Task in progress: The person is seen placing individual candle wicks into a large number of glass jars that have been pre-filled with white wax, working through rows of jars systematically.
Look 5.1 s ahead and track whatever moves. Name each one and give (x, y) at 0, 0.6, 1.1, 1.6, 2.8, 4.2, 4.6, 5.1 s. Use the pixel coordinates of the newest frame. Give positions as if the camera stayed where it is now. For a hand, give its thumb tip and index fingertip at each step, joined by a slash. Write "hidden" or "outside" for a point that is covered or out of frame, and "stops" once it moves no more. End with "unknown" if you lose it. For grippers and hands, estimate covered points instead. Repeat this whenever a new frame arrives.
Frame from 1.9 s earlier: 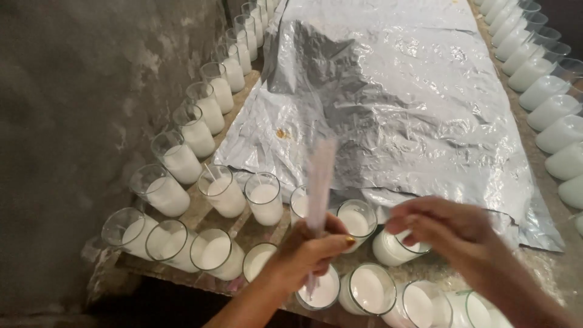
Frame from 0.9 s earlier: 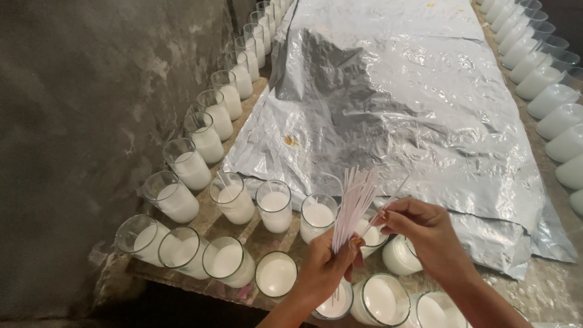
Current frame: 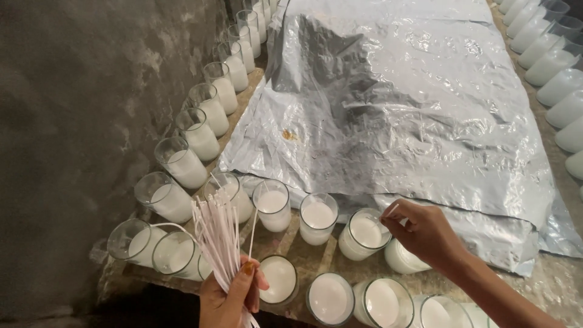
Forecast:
bundle of white wicks: (223, 251) (261, 248) (328, 240) (358, 252) (338, 255) (417, 305) outside outside
single white wick: (387, 215) (374, 223) (366, 230) stops
single white wick: hidden hidden hidden (472, 222) (428, 244) stops
single white wick: hidden hidden hidden hidden hidden (511, 320) outside outside
left hand: (247, 264)/(258, 264) (284, 265)/(296, 267) (346, 258)/(347, 264) (365, 270)/(369, 282) (356, 272)/(361, 278) outside outside outside
right hand: (385, 222)/(384, 221) (371, 228)/(374, 227) (380, 234)/(371, 220) (497, 214)/(487, 215) (422, 248)/(422, 249) (493, 327)/(482, 323) outside outside

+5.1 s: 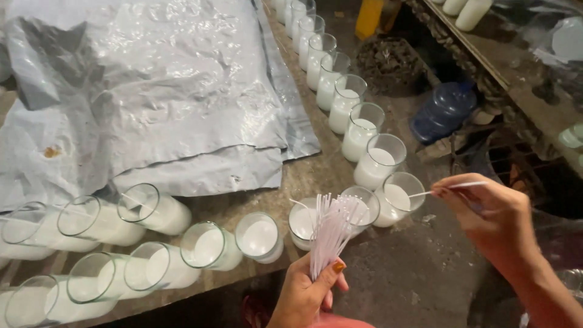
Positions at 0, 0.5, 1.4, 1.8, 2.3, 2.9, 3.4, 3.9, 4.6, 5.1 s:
bundle of white wicks: (326, 244) (310, 240) (317, 237) (330, 237) (325, 240) (319, 246) (324, 253) (289, 256) (321, 235) (311, 230)
single white wick: (445, 189) (421, 177) (404, 179) (409, 175) stops
single white wick: hidden hidden hidden hidden (347, 232) (343, 230) (378, 208) (388, 179) (382, 205) (370, 210)
left hand: (339, 263)/(341, 274) (325, 255)/(330, 262) (331, 250)/(337, 256) (345, 253)/(349, 259) (343, 257)/(349, 249) (338, 256)/(343, 261) (342, 263)/(349, 273) (307, 261)/(313, 263) (344, 252)/(345, 252) (335, 252)/(341, 249)
right hand: (438, 194)/(437, 191) (415, 183)/(413, 180) (397, 189)/(398, 188) (380, 216)/(374, 214) (349, 234)/(351, 235) (363, 225)/(358, 220) (388, 199)/(385, 203) (391, 183)/(392, 182) (396, 191)/(396, 195) (373, 226)/(361, 217)

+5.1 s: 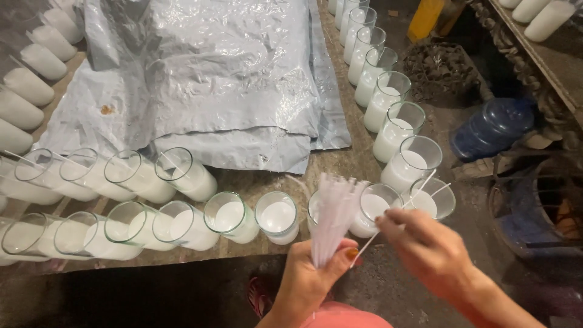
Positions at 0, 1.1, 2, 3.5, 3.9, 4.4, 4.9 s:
bundle of white wicks: (330, 228) (303, 232) (313, 231) (291, 213) (290, 211) (284, 209) (267, 205)
single white wick: (394, 218) (393, 190) (383, 205) stops
single white wick: hidden hidden hidden (343, 199) (331, 207) (303, 198) (303, 198)
left hand: (351, 253)/(357, 252) (320, 244)/(329, 247) (323, 244)/(333, 244) (297, 227)/(305, 232) (296, 224)/(305, 231) (292, 224)/(300, 236) (273, 219)/(282, 231)
right hand: (394, 234)/(383, 223) (387, 202)/(388, 199) (386, 206)/(380, 190) (347, 209)/(345, 208) (331, 213)/(336, 213) (320, 212)/(318, 199) (314, 188)/(305, 189)

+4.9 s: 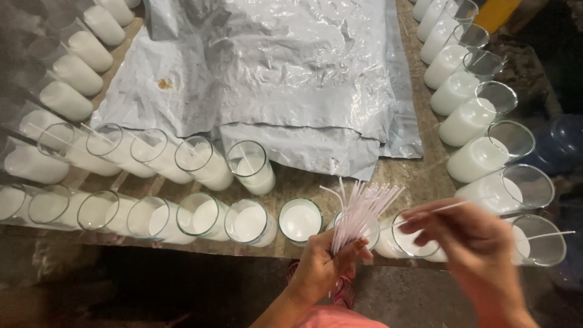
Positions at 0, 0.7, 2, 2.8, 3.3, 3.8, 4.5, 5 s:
bundle of white wicks: (353, 225) (320, 225) (310, 206) (300, 236) (317, 241) (341, 242) (306, 216) (309, 216)
single white wick: (430, 212) (380, 226) (353, 227) (331, 209) (372, 213) (398, 229) (375, 235) (368, 235)
left hand: (362, 243)/(366, 255) (332, 240)/(339, 248) (325, 224)/(335, 230) (323, 272)/(326, 284) (340, 270)/(332, 291) (345, 263)/(346, 258) (324, 235)/(332, 234) (330, 237)/(335, 233)
right hand: (423, 222)/(413, 220) (374, 233)/(370, 232) (362, 226)/(355, 226) (327, 261)/(328, 242) (364, 222)/(358, 229) (398, 239)/(393, 238) (371, 240)/(368, 237) (368, 237)/(364, 240)

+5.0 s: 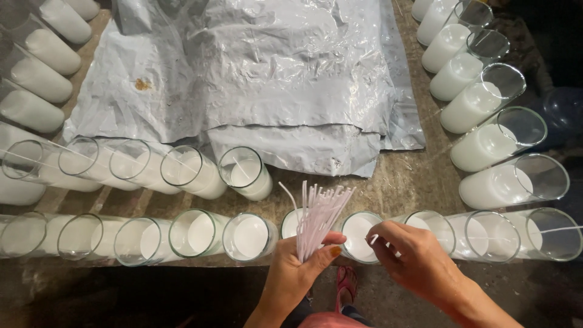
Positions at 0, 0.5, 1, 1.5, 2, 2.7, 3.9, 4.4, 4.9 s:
bundle of white wicks: (315, 226) (361, 224) (368, 224) (373, 223) (331, 208) (327, 220) (269, 217) (267, 217) (249, 209)
single white wick: (378, 241) (374, 245) (372, 238) (370, 240) (361, 239) hidden (370, 233) stops
single white wick: hidden hidden hidden hidden hidden (348, 216) (324, 219) (314, 215) (301, 224)
left hand: (340, 249)/(344, 243) (371, 250)/(367, 238) (370, 240)/(365, 243) (361, 239)/(355, 251) (333, 239)/(331, 237) (319, 249)/(327, 247) (279, 232)/(283, 245) (277, 231)/(282, 242) (263, 226)/(266, 235)
right hand: (378, 240)/(374, 244) (374, 247)/(363, 240) (373, 240)/(387, 249) (370, 242)/(369, 240) (364, 239)/(362, 239) (338, 235)/(341, 246) (321, 229)/(317, 225) (312, 222)/(311, 224) (306, 223)/(297, 225)

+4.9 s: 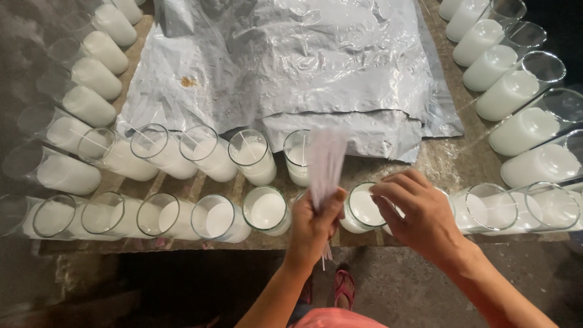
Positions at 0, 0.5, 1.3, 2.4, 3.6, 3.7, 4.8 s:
bundle of white wicks: (325, 180) (301, 187) (325, 184) (331, 181) (323, 188) (318, 187) (283, 192)
single white wick: (373, 195) (369, 204) (399, 191) (378, 194) hidden hidden hidden
single white wick: hidden hidden hidden hidden (341, 180) (342, 183) (332, 191)
left hand: (341, 195)/(342, 205) (325, 212)/(325, 215) (348, 203)/(347, 195) (337, 196)/(340, 194) (333, 199)/(334, 204) (329, 202)/(329, 207) (294, 199)/(297, 200)
right hand: (378, 194)/(370, 195) (370, 195)/(359, 189) (390, 197)/(388, 196) (372, 198)/(375, 200) (342, 181)/(339, 176) (346, 176)/(344, 171) (330, 201)/(327, 198)

